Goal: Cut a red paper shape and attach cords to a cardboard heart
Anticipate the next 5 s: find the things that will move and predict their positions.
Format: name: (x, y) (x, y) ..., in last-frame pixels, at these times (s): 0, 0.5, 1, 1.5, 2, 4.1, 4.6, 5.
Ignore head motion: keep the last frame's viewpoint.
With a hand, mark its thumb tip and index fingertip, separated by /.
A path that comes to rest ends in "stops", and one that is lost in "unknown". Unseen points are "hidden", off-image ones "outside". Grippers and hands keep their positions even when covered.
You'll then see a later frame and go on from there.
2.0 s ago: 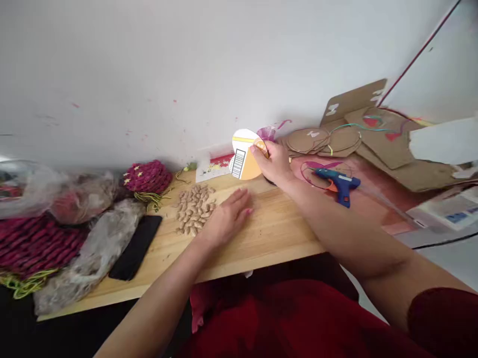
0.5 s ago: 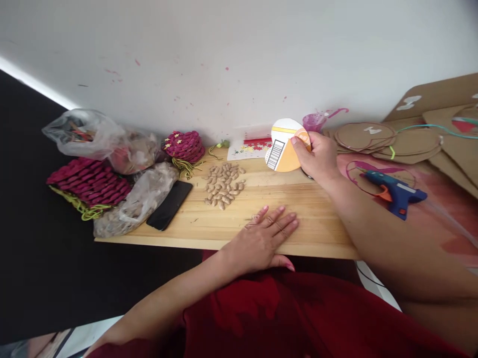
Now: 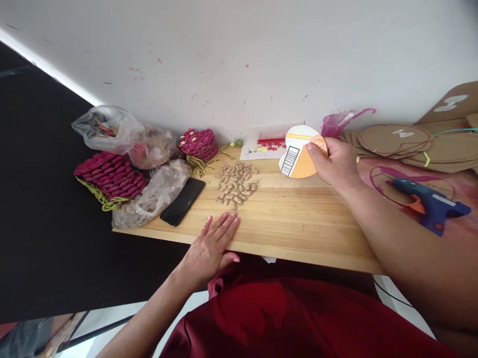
cardboard heart: (302, 151) (302, 151) (301, 151) (302, 152) (301, 152) (302, 152) (292, 176) (292, 191)
left hand: (241, 262)/(241, 221) (204, 222)/(208, 203) (211, 225)/(217, 210) (230, 220)/(231, 203) (238, 222)/(246, 211) (259, 145)/(284, 153) (283, 163)/(275, 154) (286, 174)/(280, 172)
right hand: (309, 146)/(315, 157) (309, 146)/(315, 155) (309, 147)/(315, 156) (308, 146)/(316, 157) (312, 142)/(311, 151) (324, 131)/(311, 141) (305, 144)/(316, 165) (341, 132)/(336, 149)

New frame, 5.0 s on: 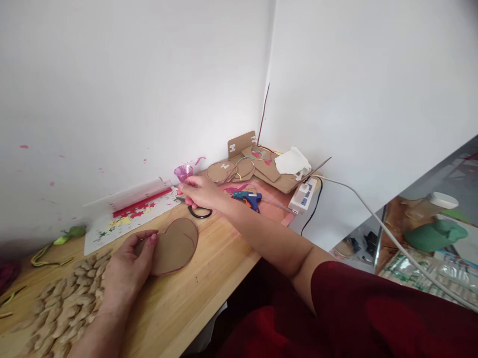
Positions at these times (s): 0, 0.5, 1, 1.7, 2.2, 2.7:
stack of brown cardboard scraps: (275, 174) (275, 174) (275, 174) (286, 165) (282, 166) (283, 169)
left hand: (157, 235)/(154, 235) (164, 239)/(162, 239) (168, 241)/(166, 239) stops
right hand: (177, 184)/(182, 196) (270, 243)/(279, 254) (311, 168)/(313, 164) (312, 157)/(321, 158) (307, 158)/(316, 160) (325, 235)/(323, 240)

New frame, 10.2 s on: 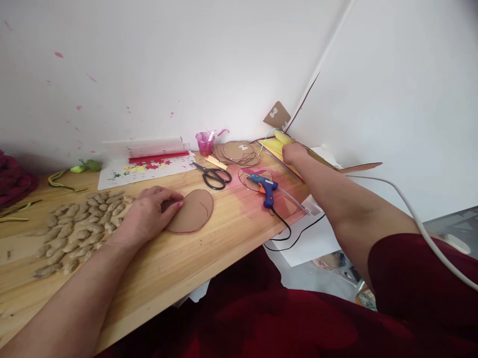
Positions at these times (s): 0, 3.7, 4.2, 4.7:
red paper sheet: (285, 155) (263, 143) (245, 143) (221, 172)
stack of brown cardboard scraps: (326, 161) (315, 158) (314, 163) (314, 163)
yellow paper sheet: (276, 146) hidden hidden (290, 162)
yellow cord: (260, 148) (253, 117) (254, 112) (251, 146)
left hand: (180, 202)/(181, 199) (181, 201)/(183, 199) (176, 190)/(181, 194) (163, 180)/(178, 176)
right hand: (286, 159)/(284, 155) (270, 119)/(267, 122) (265, 122)/(258, 124) unknown

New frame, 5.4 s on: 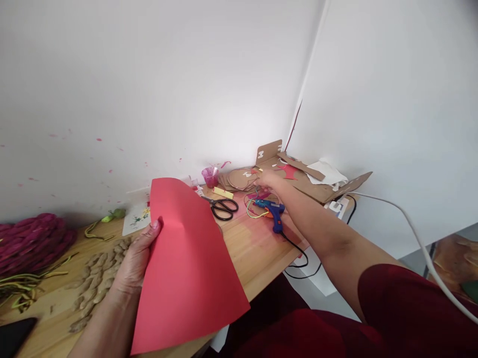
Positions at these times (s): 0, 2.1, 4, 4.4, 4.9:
red paper sheet: (187, 266) (193, 262) (186, 218) stops
yellow cord: (255, 202) (249, 183) stops
left hand: (165, 225)/(167, 219) (168, 225)/(169, 219) (138, 215)/(136, 214) (138, 217)/(136, 220) (141, 218)/(138, 222)
right hand: (252, 186)/(256, 181) (266, 167)/(281, 164) (213, 191)/(212, 196) stops

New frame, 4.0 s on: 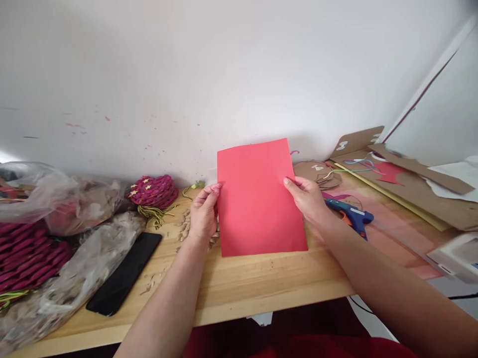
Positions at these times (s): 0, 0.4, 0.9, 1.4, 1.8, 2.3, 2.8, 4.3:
red paper sheet: (259, 199) (259, 200) (258, 200) (259, 202) (262, 223) (255, 219) stops
left hand: (220, 188)/(218, 186) (221, 189)/(218, 191) (223, 190)/(218, 193) (235, 197)/(230, 193) (235, 205)/(231, 192) (243, 201)/(239, 202) (255, 210)/(255, 205) (262, 221)/(265, 203)
right hand: (283, 179)/(279, 184) (282, 180)/(280, 185) (282, 180)/(280, 186) (282, 181)/(279, 183) (276, 192)/(280, 179) (272, 198)/(271, 192) (263, 206)/(258, 205) (268, 204)/(267, 206)

